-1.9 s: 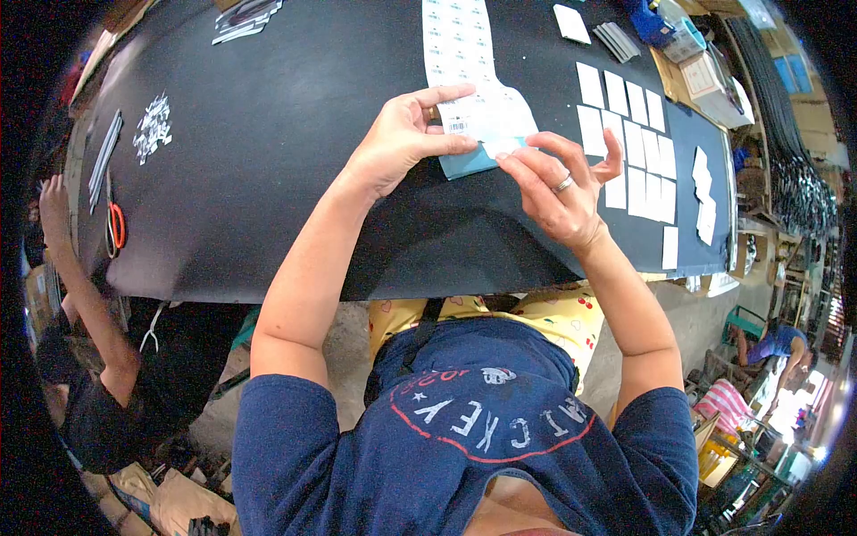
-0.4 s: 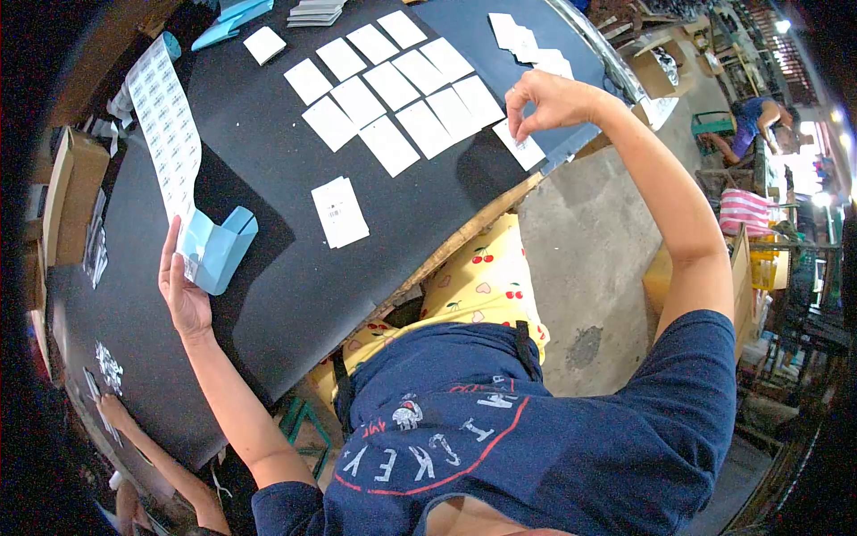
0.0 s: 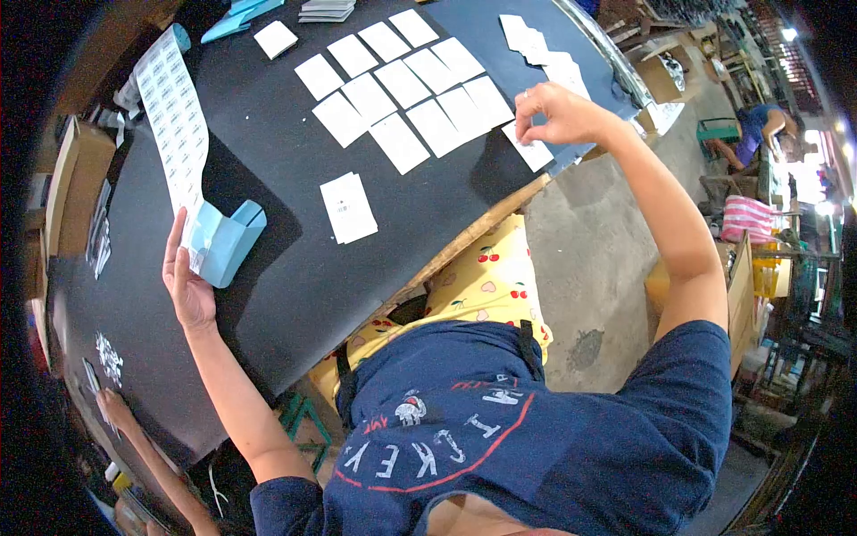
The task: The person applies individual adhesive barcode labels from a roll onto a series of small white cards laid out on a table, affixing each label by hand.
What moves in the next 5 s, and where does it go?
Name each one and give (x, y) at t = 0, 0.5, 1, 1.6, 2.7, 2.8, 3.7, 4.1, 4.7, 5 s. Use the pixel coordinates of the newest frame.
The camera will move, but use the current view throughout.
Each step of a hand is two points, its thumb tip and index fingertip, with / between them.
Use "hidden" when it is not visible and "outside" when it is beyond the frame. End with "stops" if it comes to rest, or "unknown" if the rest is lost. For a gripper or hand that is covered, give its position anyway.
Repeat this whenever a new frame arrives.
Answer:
barcode label strip with blue backing: (185, 167) (186, 191) (188, 200) (191, 202) (194, 204) (193, 204) (176, 199) (169, 200) stops
small white card: (529, 147) (397, 206) (347, 208) stops
barcode label: (526, 143) (398, 201) (346, 204) stops
left hand: (182, 247)/(182, 214) (181, 242)/(185, 211) (179, 244)/(184, 212) (180, 243)/(185, 212) (197, 239)/(186, 209) (197, 240)/(186, 209) (209, 243)/(186, 208) (211, 249)/(198, 217) (213, 241)/(211, 222) (215, 240)/(213, 222)
right hand: (530, 144)/(527, 140) (396, 194)/(392, 186) (342, 203)/(338, 195) (347, 212)/(304, 181) (370, 265)/(327, 221) (369, 264)/(326, 217) (291, 218)/(260, 182) (228, 220)/(205, 202) (201, 247)/(187, 246) (204, 247)/(195, 247)

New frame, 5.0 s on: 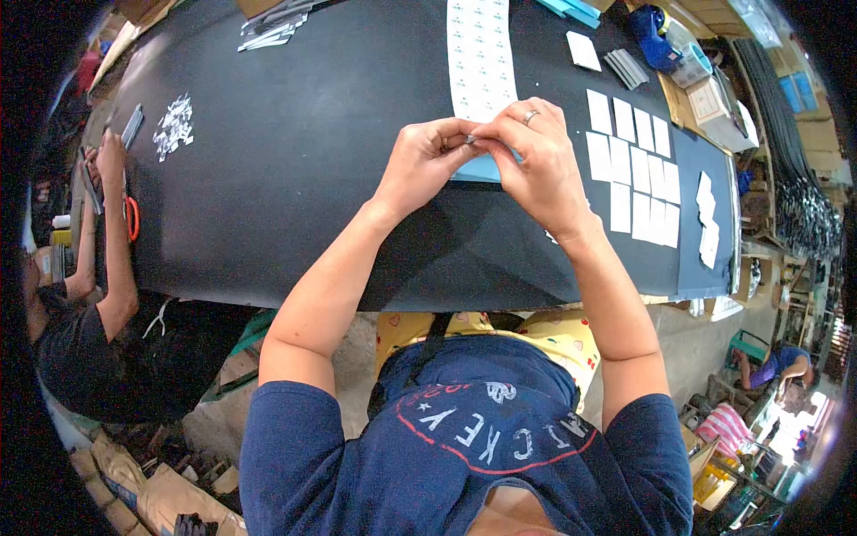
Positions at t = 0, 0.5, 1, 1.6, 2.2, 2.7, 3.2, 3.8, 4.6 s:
small white card: (620, 208) (620, 208) (620, 208) (620, 208) (620, 208) (620, 208) (628, 210) (615, 223) (582, 219)
barcode label: (470, 139) (471, 141) (473, 136) (476, 142) (597, 189) (626, 211) (623, 205) (606, 219) (569, 213)
left hand: (480, 147)/(486, 132) (481, 147)/(484, 136) (479, 146)/(482, 132) (485, 175)/(496, 123) (461, 133)/(476, 106) (431, 101)/(458, 102) (430, 100)/(454, 99) (439, 103)/(461, 100) (443, 106)/(462, 98)
right hand: (489, 145)/(485, 137) (491, 148)/(488, 141) (500, 140)/(485, 124) (501, 154)/(487, 142) (608, 194)/(606, 184) (630, 210)/(628, 203) (626, 206)/(624, 201) (610, 218)/(610, 210) (575, 213)/(585, 185)

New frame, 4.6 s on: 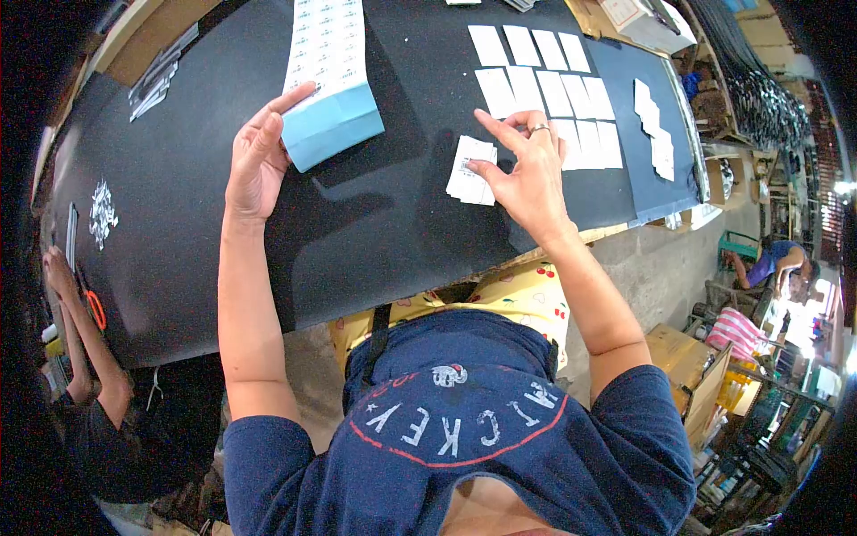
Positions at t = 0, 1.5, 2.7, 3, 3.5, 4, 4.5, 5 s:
small white card: (474, 172) (442, 196) stops
left hand: (272, 114)/(308, 90) (332, 123)/(331, 88) (337, 141)/(333, 113) (336, 140)/(333, 118) (338, 141)/(335, 126) (336, 136)/(336, 123) stops
right hand: (478, 164)/(479, 130) (482, 231)/(450, 178) (364, 131)/(363, 111) (364, 134)/(366, 119) (361, 130)/(365, 118) (362, 130)/(364, 121) (365, 133)/(368, 122) (370, 126)/(372, 120)

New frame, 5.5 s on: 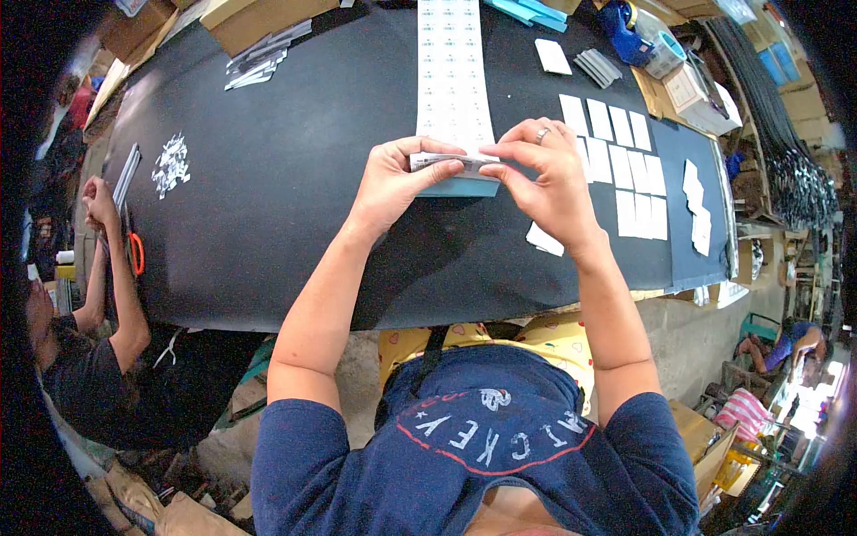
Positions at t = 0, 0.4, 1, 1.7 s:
left hand: (458, 168)/(457, 156) (464, 177)/(468, 151) (466, 182)/(470, 150) (469, 191)/(472, 148)
right hand: (493, 169)/(491, 158) (503, 168)/(491, 160) (504, 176)/(495, 170) (510, 182)/(501, 173)

